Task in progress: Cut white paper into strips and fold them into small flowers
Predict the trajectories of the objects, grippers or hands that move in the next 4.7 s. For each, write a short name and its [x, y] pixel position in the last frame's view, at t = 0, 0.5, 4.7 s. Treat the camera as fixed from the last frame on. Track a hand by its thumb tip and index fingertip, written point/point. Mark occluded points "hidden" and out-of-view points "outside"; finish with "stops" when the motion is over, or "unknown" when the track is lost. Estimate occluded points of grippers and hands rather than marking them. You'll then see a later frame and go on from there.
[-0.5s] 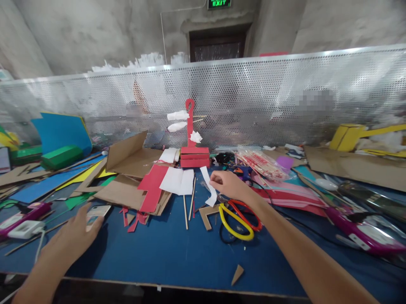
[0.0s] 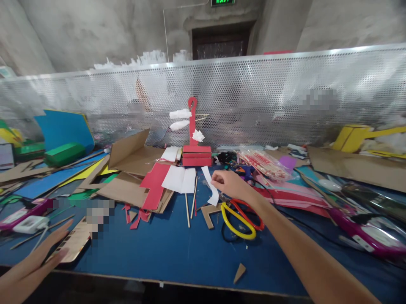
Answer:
smartphone with lit screen: [99, 213] [100, 212] [83, 232]

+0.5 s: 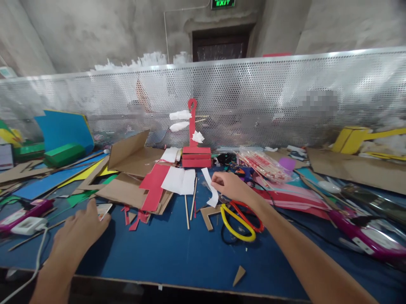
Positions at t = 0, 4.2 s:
smartphone with lit screen: [99, 213] [82, 234]
left hand: [107, 211]/[93, 200] [68, 237]/[67, 221]

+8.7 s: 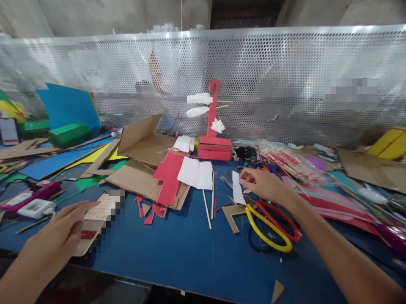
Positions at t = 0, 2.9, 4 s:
smartphone with lit screen: [95, 222] hidden [188, 165]
white paper strip: [237, 187] [238, 187] [269, 209]
right hand: [242, 181]/[242, 181] [243, 181]/[243, 182] [236, 162]/[221, 160]

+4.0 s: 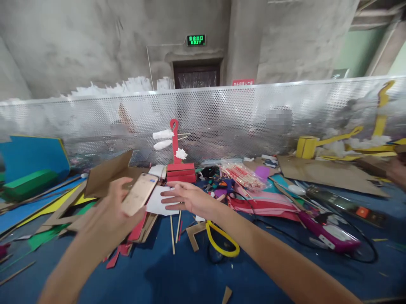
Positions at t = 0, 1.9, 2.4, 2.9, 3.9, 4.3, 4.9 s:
smartphone with lit screen: [140, 194] hidden hidden [193, 156] stops
white paper strip: [199, 216] [202, 207] [201, 207] [201, 206] [197, 187] [197, 187] [194, 200]
left hand: [141, 206]/[129, 183] [199, 198]/[200, 197] [196, 198]/[198, 196] [194, 197]/[197, 193] [198, 184]/[200, 178] [198, 184]/[196, 186] [194, 199]/[194, 198]

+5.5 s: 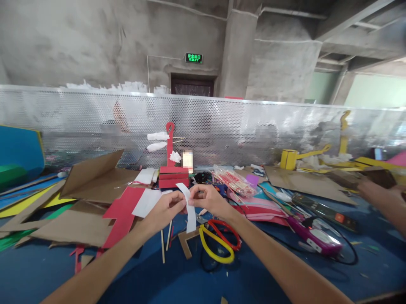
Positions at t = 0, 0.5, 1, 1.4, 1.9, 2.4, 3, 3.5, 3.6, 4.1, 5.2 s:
white paper strip: [190, 206] [187, 206] [185, 206] [185, 205] [186, 203] [185, 201] [185, 201] [184, 204] [184, 203] [184, 202] [206, 185]
left hand: [188, 202]/[187, 206] [186, 202]/[185, 205] [186, 200]/[185, 205] [186, 200]/[185, 204] [185, 200]/[184, 203] [184, 200]/[182, 203] [186, 199]/[183, 203] [184, 201]/[181, 202] [183, 202]/[182, 203] [189, 203]/[181, 205] [176, 220]/[174, 221]
right hand: [188, 204]/[191, 199] [187, 200]/[187, 202] [187, 201]/[186, 203] [187, 199]/[188, 202] [186, 201]/[186, 202] [188, 198]/[187, 202] [188, 199]/[187, 202] [187, 200]/[187, 203] [185, 202]/[186, 203] [183, 206]/[189, 205] [205, 180]/[206, 181]

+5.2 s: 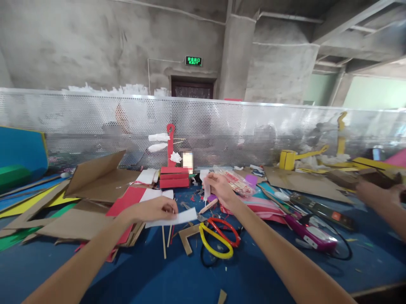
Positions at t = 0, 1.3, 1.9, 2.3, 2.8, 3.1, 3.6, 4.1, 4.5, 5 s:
white paper strip: [206, 184] [185, 205] [179, 209] [179, 214] [186, 199] [185, 201] [178, 201] [183, 200] [185, 200] [187, 203]
white paper strip: [173, 219] [173, 234] stops
left hand: [177, 217]/[176, 218] [187, 207]/[183, 209] [183, 209]/[181, 211] [183, 213]/[183, 213] [185, 208]/[186, 203] [185, 200]/[188, 199] [181, 192]/[180, 189] [182, 192]/[183, 190] [181, 197]/[183, 190] [183, 201]/[185, 202]
right hand: [205, 179]/[206, 180] [188, 212]/[183, 206] [187, 206]/[183, 207] [187, 206]/[182, 200] [188, 197]/[186, 194] [188, 200]/[185, 191] [184, 203]/[183, 202] [184, 199]/[185, 200] [187, 198]/[185, 201] [189, 200]/[187, 201]

